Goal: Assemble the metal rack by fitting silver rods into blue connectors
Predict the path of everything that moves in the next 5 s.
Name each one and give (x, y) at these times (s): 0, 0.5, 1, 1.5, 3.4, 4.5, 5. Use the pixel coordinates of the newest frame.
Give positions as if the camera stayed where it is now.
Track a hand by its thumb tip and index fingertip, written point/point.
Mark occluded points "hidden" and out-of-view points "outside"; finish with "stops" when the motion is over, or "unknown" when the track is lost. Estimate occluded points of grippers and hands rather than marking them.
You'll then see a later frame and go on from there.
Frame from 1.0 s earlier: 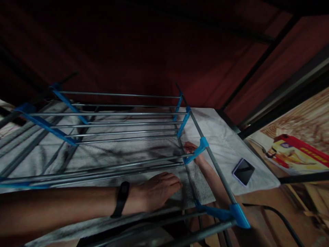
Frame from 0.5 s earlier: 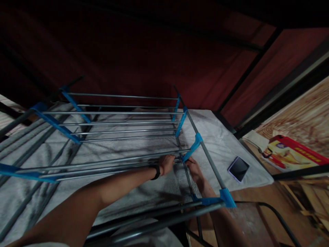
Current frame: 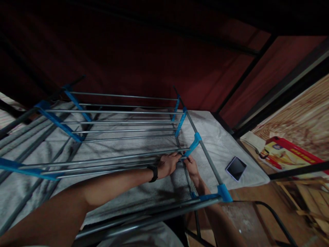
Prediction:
right hand: (183, 159)/(181, 155) (183, 159)/(183, 154) (183, 157)/(183, 155) (184, 156)/(183, 155) (183, 164)/(183, 164) (184, 165)/(180, 164) (184, 165)/(180, 164)

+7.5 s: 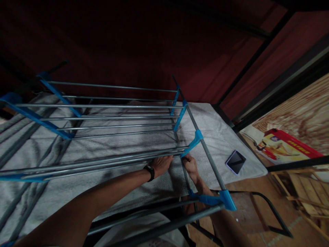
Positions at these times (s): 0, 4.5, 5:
silver rod: (113, 167) (134, 168) (130, 167)
left hand: (172, 160)/(172, 160) (144, 168)/(145, 166) (140, 169)/(145, 167)

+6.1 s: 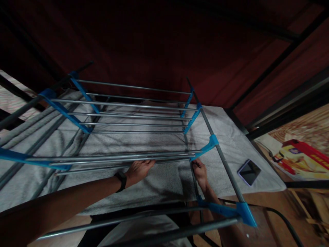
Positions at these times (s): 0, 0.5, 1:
metal rack with blue connectors: (135, 136) (138, 138) (141, 140)
silver rod: (124, 166) (130, 164) (141, 163)

